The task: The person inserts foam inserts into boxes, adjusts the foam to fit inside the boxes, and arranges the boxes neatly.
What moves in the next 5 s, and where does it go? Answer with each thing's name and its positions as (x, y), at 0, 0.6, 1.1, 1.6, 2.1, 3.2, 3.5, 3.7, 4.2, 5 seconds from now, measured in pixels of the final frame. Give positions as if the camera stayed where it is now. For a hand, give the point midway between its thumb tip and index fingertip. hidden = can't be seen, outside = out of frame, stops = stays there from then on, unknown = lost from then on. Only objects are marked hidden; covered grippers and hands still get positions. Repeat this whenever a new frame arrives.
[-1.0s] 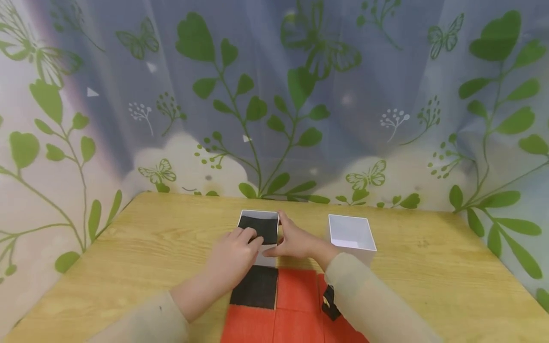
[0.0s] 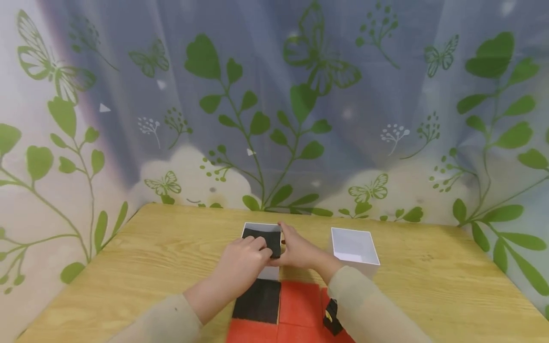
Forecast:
left hand: (268, 253) (267, 249) (268, 250) (269, 252) (271, 257) (247, 254) (247, 253) (247, 254) (247, 255) (265, 254)

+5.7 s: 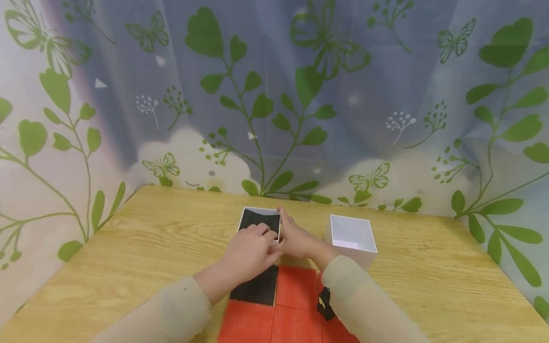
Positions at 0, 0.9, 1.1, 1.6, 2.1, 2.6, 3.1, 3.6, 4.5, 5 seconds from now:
left hand: (277, 242) (279, 233) (278, 238) (279, 237) (279, 238) (275, 250) (271, 280) (266, 286) stops

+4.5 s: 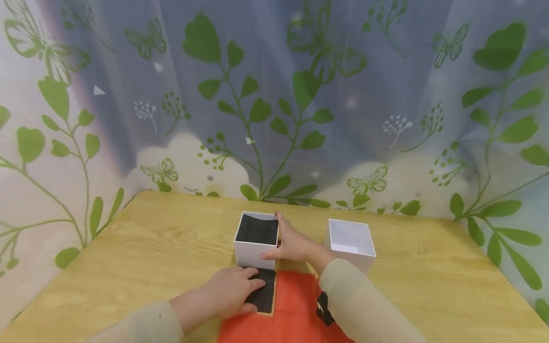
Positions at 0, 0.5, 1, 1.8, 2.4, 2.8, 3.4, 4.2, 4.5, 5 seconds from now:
black foam square: (256, 292) (257, 291) (258, 278) (255, 266) (249, 242) (250, 241) (256, 235) stops
left hand: (262, 292) (262, 293) (256, 282) (245, 262) (251, 245) (257, 246) (263, 243) (254, 243) stops

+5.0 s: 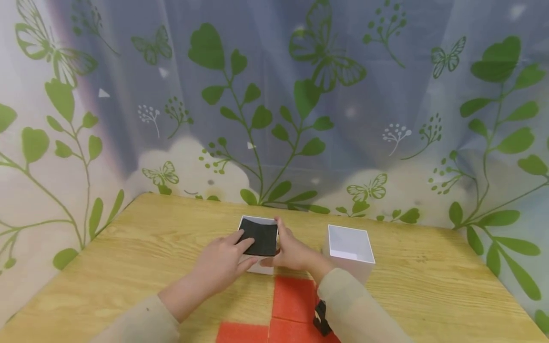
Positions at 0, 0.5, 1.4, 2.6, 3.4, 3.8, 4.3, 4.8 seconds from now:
left hand: (257, 247) (261, 250) (260, 247) (258, 244) (245, 244) (247, 238) (249, 238) (243, 248)

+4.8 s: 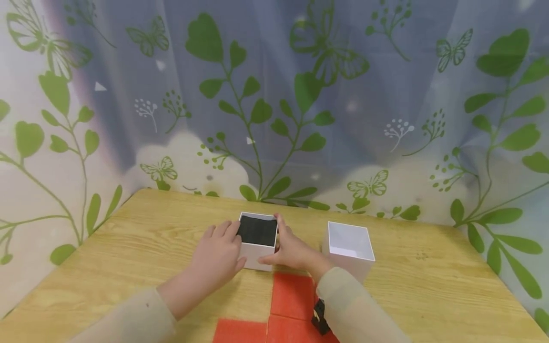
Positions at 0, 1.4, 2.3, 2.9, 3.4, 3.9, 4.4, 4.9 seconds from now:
left hand: (242, 245) (276, 244) (279, 244) (273, 252) (273, 249) (275, 246) (290, 244) (302, 245)
right hand: (267, 232) (268, 230) (269, 230) (268, 230) (274, 233) (324, 217) (361, 226) (357, 229)

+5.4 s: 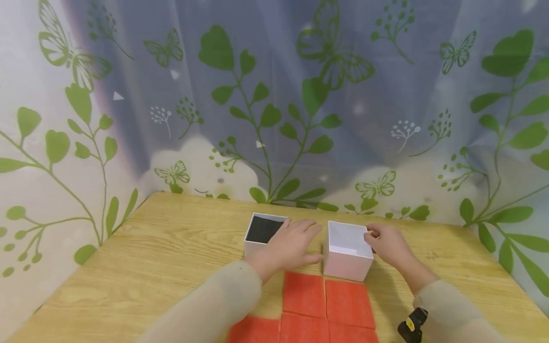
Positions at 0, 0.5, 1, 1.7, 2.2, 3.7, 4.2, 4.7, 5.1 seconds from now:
red foam square: (256, 332) (256, 332) (256, 332) (256, 332) (256, 332) (252, 327) (249, 330) (261, 332) (307, 321)
right hand: (361, 228) (355, 228) (355, 228) (353, 233) (341, 252) (249, 336) (241, 337) (267, 336) (305, 320)

